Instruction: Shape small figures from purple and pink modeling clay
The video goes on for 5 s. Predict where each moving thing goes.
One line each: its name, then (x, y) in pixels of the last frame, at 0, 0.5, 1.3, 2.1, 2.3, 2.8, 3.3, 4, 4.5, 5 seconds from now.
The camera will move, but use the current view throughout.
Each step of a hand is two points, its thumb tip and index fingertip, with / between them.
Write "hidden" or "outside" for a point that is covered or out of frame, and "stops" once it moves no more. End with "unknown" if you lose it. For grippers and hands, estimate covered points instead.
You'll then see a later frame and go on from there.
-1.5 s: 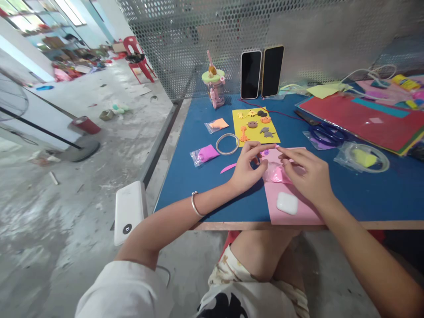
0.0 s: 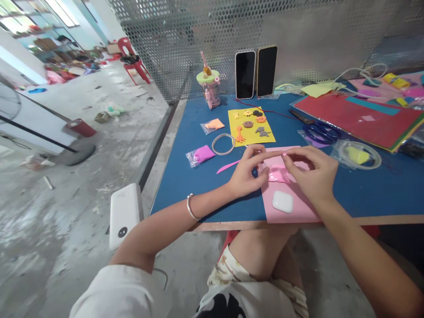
small pink clay piece: (284, 154) (281, 156) (276, 164) (274, 165) (275, 165) (278, 160) (275, 162) stops
left hand: (268, 168)/(282, 154) (271, 168)/(282, 155) (263, 172)/(267, 172) (267, 176)/(267, 176) (263, 173)/(266, 174) (269, 159)/(270, 155) (274, 163)/(270, 157) (275, 165)/(271, 160) stops
right hand: (287, 157)/(284, 156) (284, 158)/(281, 157) (278, 166)/(278, 165) (278, 168)/(276, 166) (278, 168)/(277, 166) (281, 164)/(280, 163) (276, 165)/(277, 165) (275, 168)/(274, 165) (275, 169)/(275, 166) (278, 167)/(277, 166)

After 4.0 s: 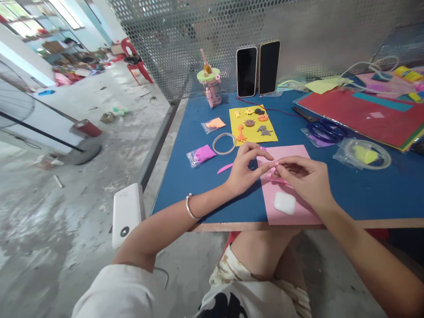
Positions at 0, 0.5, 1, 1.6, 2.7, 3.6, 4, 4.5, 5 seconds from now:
left hand: (277, 166)/(272, 160) (277, 166)/(273, 162) (277, 167)/(273, 160) (275, 168)/(278, 163) (266, 175)/(268, 173) (266, 175)/(267, 176) (265, 160)/(264, 159) (272, 162)/(270, 156) (276, 177)/(274, 163)

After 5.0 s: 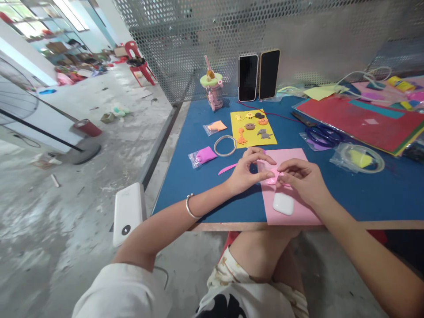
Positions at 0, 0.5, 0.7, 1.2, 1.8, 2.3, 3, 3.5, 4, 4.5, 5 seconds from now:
left hand: (275, 178)/(274, 164) (277, 184)/(277, 169) (278, 185)/(277, 170) (279, 187)/(278, 172) (277, 179)/(274, 167) (277, 178)/(273, 166) (277, 178)/(273, 167) (278, 178)/(274, 167) (277, 176)/(271, 167) stops
right hand: (277, 175)/(279, 172) (276, 182)/(279, 177) (276, 182)/(280, 177) (276, 185)/(280, 179) (275, 181)/(275, 176) (275, 178)/(276, 176) (276, 178)/(279, 178) (277, 177)/(280, 177) stops

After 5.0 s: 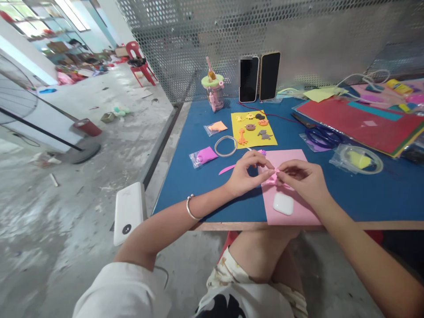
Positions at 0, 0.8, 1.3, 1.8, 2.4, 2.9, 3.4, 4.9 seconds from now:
left hand: (276, 173)/(274, 171) (275, 172)/(273, 171) (275, 170)/(271, 171) (274, 169)/(270, 171) (271, 165)/(268, 169) (259, 172)/(261, 173) (263, 177)/(266, 179) (270, 167)/(273, 162)
right hand: (276, 175)/(277, 172) (276, 174)/(276, 171) (276, 174)/(277, 171) (276, 174)/(276, 172) (276, 173)/(276, 171) (275, 170)/(277, 168) (274, 171)/(275, 168) (280, 166)/(282, 165)

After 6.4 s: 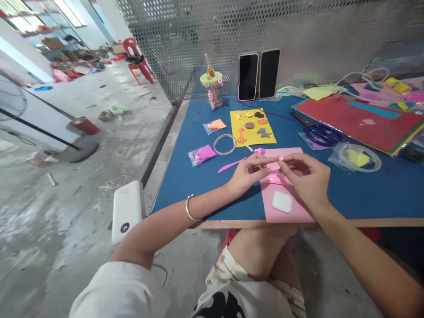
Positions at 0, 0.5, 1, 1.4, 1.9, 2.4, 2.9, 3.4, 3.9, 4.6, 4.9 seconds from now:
small pink clay piece: (281, 159) (281, 158) (281, 159) (280, 159) (280, 160) (279, 161) (279, 161) (274, 164) (273, 166) (274, 166) (274, 162)
left hand: (273, 171)/(281, 159) (272, 170)/(279, 160) (270, 169)/(279, 163) (269, 169)/(279, 163) (270, 168)/(278, 164) (269, 166)/(277, 163) (258, 163)/(268, 164) (264, 176)/(266, 173) (267, 180)/(269, 178) (264, 171)/(265, 171) (264, 158)/(262, 157)
right hand: (282, 164)/(284, 161) (284, 163)/(284, 160) (283, 164)/(283, 161) (282, 165)/(281, 162) (282, 165)/(281, 161) (280, 166)/(280, 163) (280, 165)/(280, 163) (274, 168)/(276, 166) (274, 170)/(275, 167) (274, 169)/(276, 167) (273, 165)/(276, 163)

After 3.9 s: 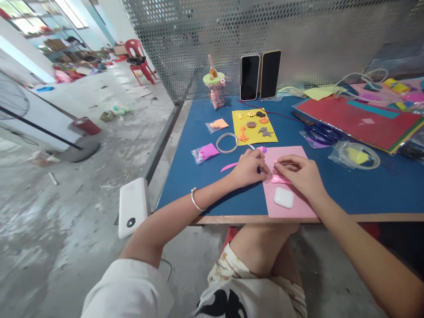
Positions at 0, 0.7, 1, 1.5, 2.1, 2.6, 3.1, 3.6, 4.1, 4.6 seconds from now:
left hand: (269, 177)/(271, 175) (266, 168)/(266, 168) (266, 155)/(264, 155) (270, 157)/(270, 152) (274, 162)/(274, 156) (275, 164)/(273, 157) stops

